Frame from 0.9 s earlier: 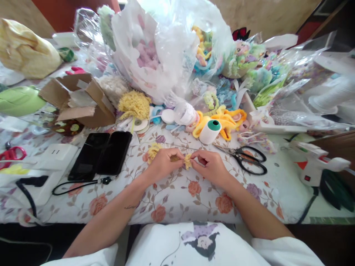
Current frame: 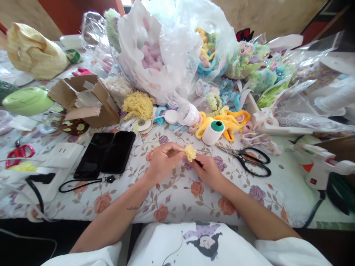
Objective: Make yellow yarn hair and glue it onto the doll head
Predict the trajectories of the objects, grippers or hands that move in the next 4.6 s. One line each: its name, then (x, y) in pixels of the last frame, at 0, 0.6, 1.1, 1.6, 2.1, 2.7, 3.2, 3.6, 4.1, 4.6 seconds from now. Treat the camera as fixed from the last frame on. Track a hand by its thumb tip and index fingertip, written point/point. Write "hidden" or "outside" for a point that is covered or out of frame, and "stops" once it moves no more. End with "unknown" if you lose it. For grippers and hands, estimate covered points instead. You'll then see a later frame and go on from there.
yellow yarn bundle: (190, 153) (194, 167) (186, 152) (197, 173) (185, 152) (184, 150) (191, 170) (177, 162) (175, 155) (167, 155)
left hand: (185, 153)/(183, 153) (189, 167)/(192, 168) (180, 151)/(182, 153) (192, 168)/(191, 168) (182, 154)/(184, 159) (176, 151)/(179, 152) (189, 166)/(185, 165) (181, 150)/(183, 148) (178, 142)/(178, 144) (166, 137)/(166, 136)
right hand: (192, 161)/(191, 168) (201, 155)/(194, 153) (190, 171)/(183, 170) (197, 156)/(193, 158) (193, 169)/(186, 166) (189, 170)/(183, 169) (196, 159)/(191, 163) (192, 168)/(184, 168) (195, 159)/(191, 162) (208, 148)/(204, 150)

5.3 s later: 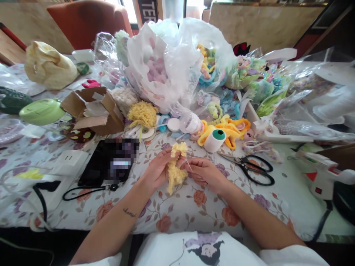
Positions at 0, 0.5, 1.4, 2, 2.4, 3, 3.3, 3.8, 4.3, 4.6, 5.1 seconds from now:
yellow yarn bundle: (176, 170) (176, 169) (179, 176) (178, 182) (178, 177) (171, 165) (166, 161) (162, 158) (177, 173) (177, 171) (180, 173)
length of white thread: (189, 164) (195, 165) (189, 170) hidden hidden (180, 155) (184, 157) (189, 150) (187, 165) (190, 163) (191, 169)
left hand: (179, 152)/(181, 154) (179, 152)/(181, 152) (187, 160)/(185, 159) (187, 164)/(185, 164) (180, 157)/(179, 158) (169, 149)/(165, 150) (163, 145)/(159, 148) (161, 143)/(156, 146) (184, 159)/(179, 159) (183, 154)/(180, 155) (183, 157)/(185, 157)
right hand: (185, 164)/(183, 169) (197, 179)/(194, 168) (185, 173)/(190, 154) (187, 176)/(186, 152) (187, 173)/(180, 157) (193, 168)/(187, 156) (198, 162)/(195, 167) (222, 150)/(220, 151) (185, 169)/(183, 168) (194, 170)/(189, 173) (196, 173)/(192, 182)

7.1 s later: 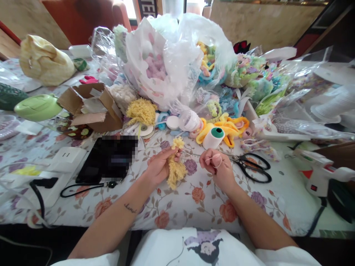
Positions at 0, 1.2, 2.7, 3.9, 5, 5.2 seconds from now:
yellow yarn bundle: (176, 166) (176, 168) (176, 174) (158, 153) (163, 158) (151, 148)
length of white thread: (196, 155) (200, 157) hidden (185, 150) (180, 151) (181, 149)
left hand: (179, 149)/(178, 149) (179, 150)/(179, 150) (179, 154)/(178, 156) (155, 137)/(152, 139) (160, 138)/(162, 135) (146, 132)/(147, 127)
right hand: (217, 154)/(207, 165) (212, 162)/(206, 161) (185, 175)/(176, 162) (214, 152)/(212, 155) (195, 168)/(187, 165) (212, 166)/(200, 159)

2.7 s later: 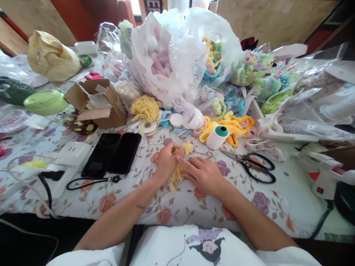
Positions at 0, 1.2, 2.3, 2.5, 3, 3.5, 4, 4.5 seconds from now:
yellow yarn bundle: (179, 171) (161, 150) (167, 155) (155, 145) (165, 152) (181, 172) (174, 166) (175, 166)
length of white thread: hidden (189, 148) (184, 149) (185, 147) (204, 152) (198, 161) (191, 169) (207, 160)
left hand: (182, 151)/(182, 153) (158, 134)/(156, 136) (164, 135)/(165, 132) (150, 129)/(151, 124) (161, 135)/(164, 130) (187, 161)/(191, 161) (182, 148)/(184, 150) (181, 148)/(183, 149)
right hand: (188, 172)/(179, 159) (219, 150)/(216, 154) (198, 165)/(191, 162) (215, 165)/(204, 157) (265, 152)/(251, 143) (201, 153)/(192, 147) (190, 182)/(185, 184) (214, 177)/(202, 168)

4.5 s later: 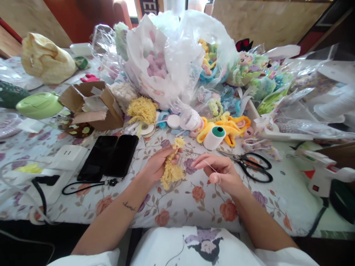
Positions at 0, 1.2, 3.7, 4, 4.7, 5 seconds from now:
yellow yarn bundle: (172, 168) (177, 174) hidden (158, 151) (171, 159) (168, 160)
length of white thread: (204, 161) hidden (182, 148) (187, 149) (199, 155) (199, 151)
right hand: (211, 178)/(198, 169) (189, 166)/(185, 152) (215, 150)/(212, 152) (213, 155)/(211, 157) (226, 160)/(222, 160) (233, 158)/(228, 159)

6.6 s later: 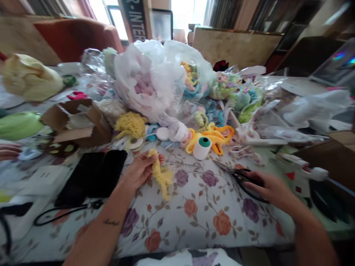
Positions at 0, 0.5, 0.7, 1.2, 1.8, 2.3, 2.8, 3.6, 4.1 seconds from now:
yellow yarn bundle: (161, 175) (161, 175) (160, 175) (161, 174) (160, 174) (160, 174) (162, 174) (157, 170) (154, 162)
black scissors: (241, 177) (200, 183) (187, 183) (186, 183) (184, 184) (186, 183) (246, 181) (239, 173) (239, 173)
left hand: (159, 157)/(157, 155) (157, 156)/(158, 155) (156, 156)/(157, 155) (156, 156)/(157, 155) (157, 157)/(158, 156) (157, 156)/(159, 155) (157, 154)/(158, 153) (149, 150)/(148, 143) (149, 151)/(146, 144)
right hand: (245, 183)/(246, 179) (196, 190)/(196, 202) (187, 189)/(194, 204) (184, 188)/(192, 202) (182, 190)/(191, 203) (186, 190)/(193, 201) (245, 185)/(249, 185) (181, 177)/(176, 174) (160, 173)/(161, 178)

